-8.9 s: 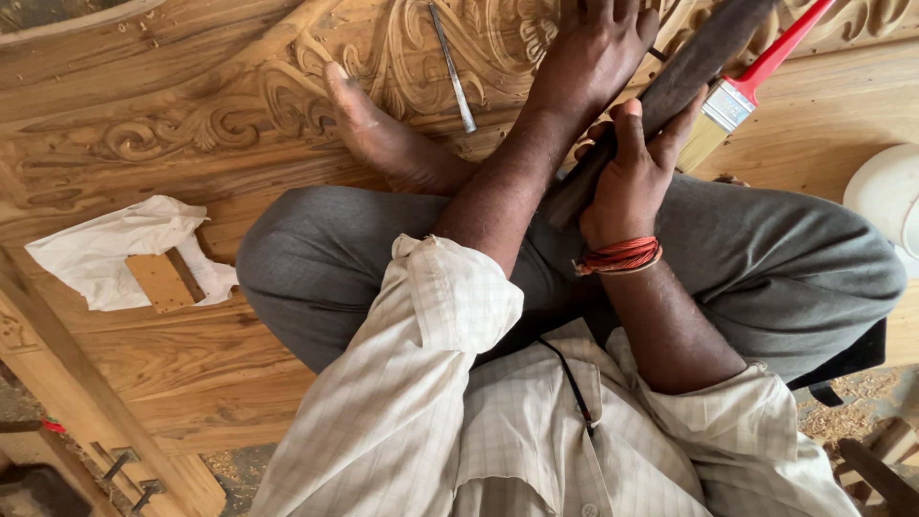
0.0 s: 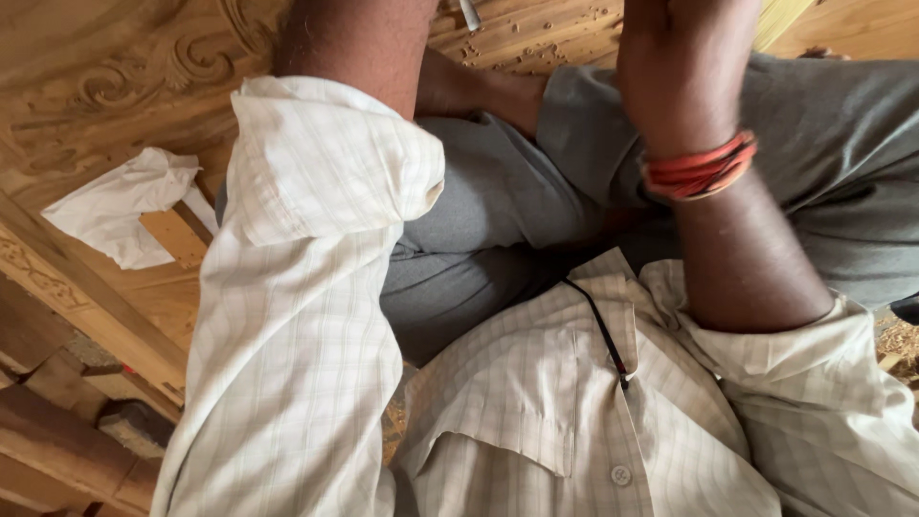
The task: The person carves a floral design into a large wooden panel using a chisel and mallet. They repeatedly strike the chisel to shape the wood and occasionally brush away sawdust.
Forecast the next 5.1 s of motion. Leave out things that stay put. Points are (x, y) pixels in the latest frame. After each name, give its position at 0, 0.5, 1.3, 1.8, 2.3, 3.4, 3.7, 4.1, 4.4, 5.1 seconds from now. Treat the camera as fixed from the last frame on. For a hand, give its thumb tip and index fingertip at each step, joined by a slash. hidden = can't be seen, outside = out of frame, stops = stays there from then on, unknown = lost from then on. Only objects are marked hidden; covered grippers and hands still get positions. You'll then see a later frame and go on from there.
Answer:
dark wooden bar mallet: hidden (688, 79) outside (913, 8) (887, 11) outside outside outside outside outside
right hand: outside/(647, 10) outside outside (811, 29)/outside outside outside outside outside outside outside

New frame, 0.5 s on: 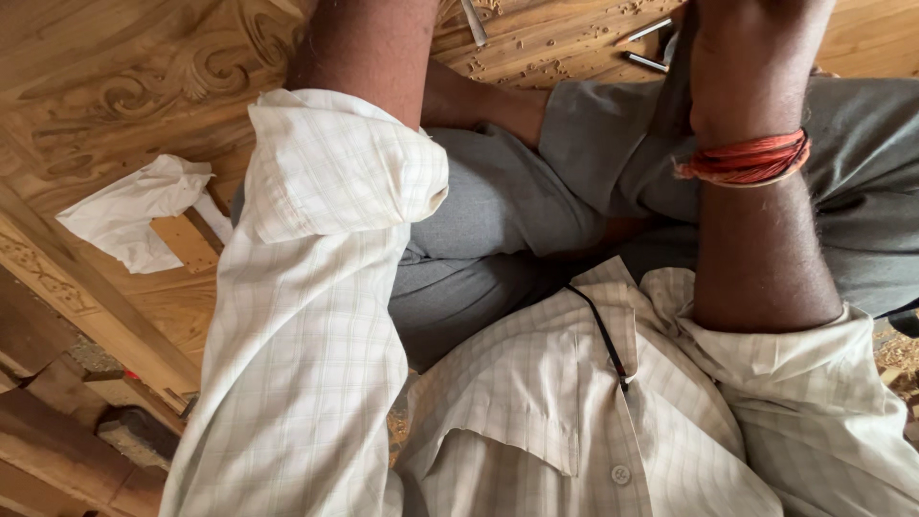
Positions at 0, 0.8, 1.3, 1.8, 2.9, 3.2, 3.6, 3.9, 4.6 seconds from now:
dark wooden bar mallet: (675, 86) outside (873, 14) (852, 18) outside outside outside outside outside
right hand: outside outside (781, 34)/outside outside outside outside outside outside outside

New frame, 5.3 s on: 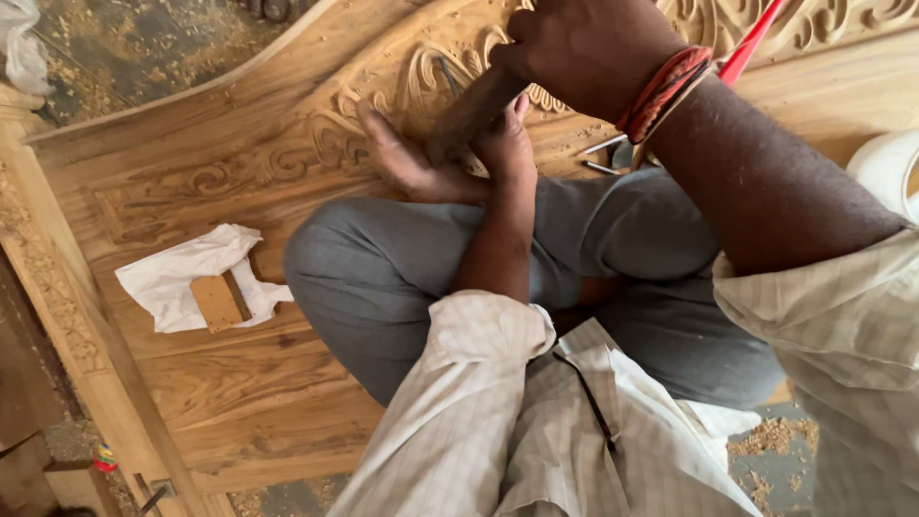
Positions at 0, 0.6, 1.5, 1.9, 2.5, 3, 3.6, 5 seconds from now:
dark wooden bar mallet: (514, 69) (514, 62) (559, 56) (583, 57) (582, 66) (610, 97) (782, 45) outside
thin dark steel chisel: hidden hidden hidden hidden hidden (476, 104) (419, 116) (579, 40)
left hand: (508, 84)/(503, 78) (510, 82)/(510, 80) (515, 87)/(507, 82) (513, 92)/(501, 88) (512, 97)/(503, 94) (490, 78)/(490, 81) (437, 107)/(422, 89) (575, 52)/(592, 33)
right hand: (532, 63)/(526, 55) (530, 56)/(514, 44) (568, 57)/(533, 35) (572, 72)/(532, 44) (579, 86)/(534, 56) (617, 122)/(605, 58) (775, 62)/(806, 21) (683, 25)/outside

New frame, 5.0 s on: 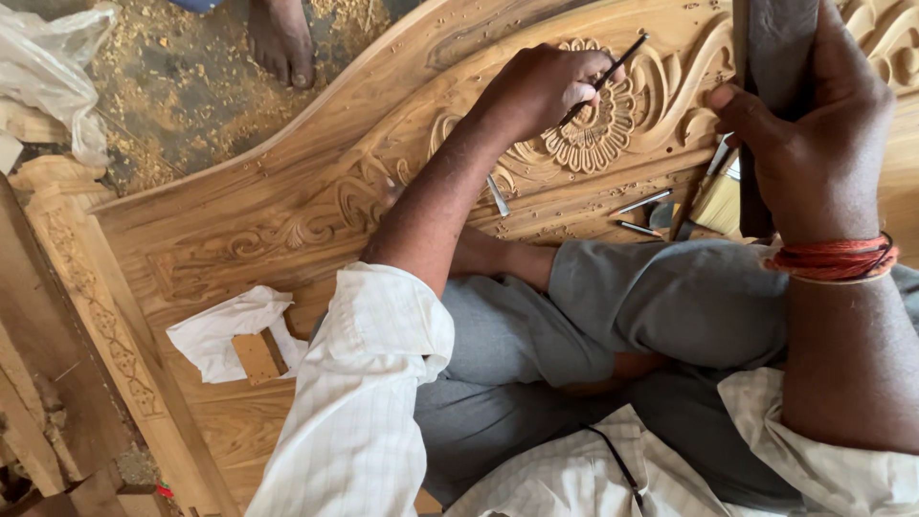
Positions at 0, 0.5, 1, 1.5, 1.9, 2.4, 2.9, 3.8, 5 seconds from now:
dark wooden bar mallet: (775, 65) (742, 86) (699, 90) (664, 88) (650, 92) (715, 76) (793, 68) (801, 98) (709, 118)
thin dark steel chisel: (605, 78) (633, 65) (612, 76) (591, 83) (584, 87) (565, 77) (460, 125) (523, 174) (523, 174)
steel chisel with flared silver blade: (491, 187) (491, 187) (491, 187) (491, 187) (491, 187) (491, 187) (491, 187) (467, 147) (561, 86)
left hand: (599, 92)/(618, 71) (598, 70)/(622, 58) (599, 88)/(605, 80) (574, 97)/(586, 85) (570, 102)/(576, 90) (556, 103)/(556, 76) (467, 130)/(461, 124) (488, 152)/(467, 160) (569, 92)/(563, 80)
right hand: (708, 90)/(760, 8) (703, 114)/(757, 38) (680, 134)/(734, 45) (657, 142)/(688, 54) (650, 149)/(683, 50) (676, 123)/(730, 32) (733, 99)/(753, 83) (754, 106)/(768, 103) (665, 150)/(692, 95)

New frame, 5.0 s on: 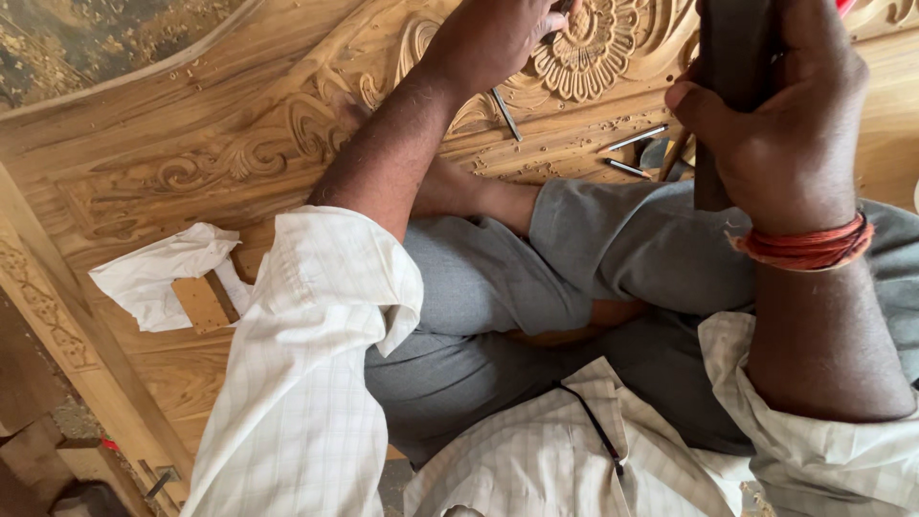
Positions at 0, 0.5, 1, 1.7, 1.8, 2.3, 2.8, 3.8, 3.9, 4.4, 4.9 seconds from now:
dark wooden bar mallet: (737, 50) (734, 47) (679, 54) (697, 46) (711, 42) (713, 49) (678, 56) (644, 23) (635, 38) (648, 42) (649, 33)
steel chisel with flared silver blade: (563, 9) (564, 9) (555, 6) (543, 2) (542, 4) (561, 12) (560, 5) hidden hidden hidden (522, 20)
left hand: (568, 21)/(562, 6) (567, 12)/(564, 3) (565, 12)/outside (544, 4)/(540, 0) (544, 5)/(540, 2) (554, 13)/(548, 9) (554, 7)/outside (549, 23)/outside (544, 33)/(536, 4) (544, 18)/outside (520, 24)/(515, 9)
right hand: (680, 90)/(722, 21) (680, 84)/(719, 28) (664, 93)/outside (671, 106)/outside (684, 104)/outside (689, 90)/outside (668, 96)/outside (677, 78)/(661, 1) (674, 79)/(652, 5) (684, 74)/(662, 12) (688, 69)/(675, 10)

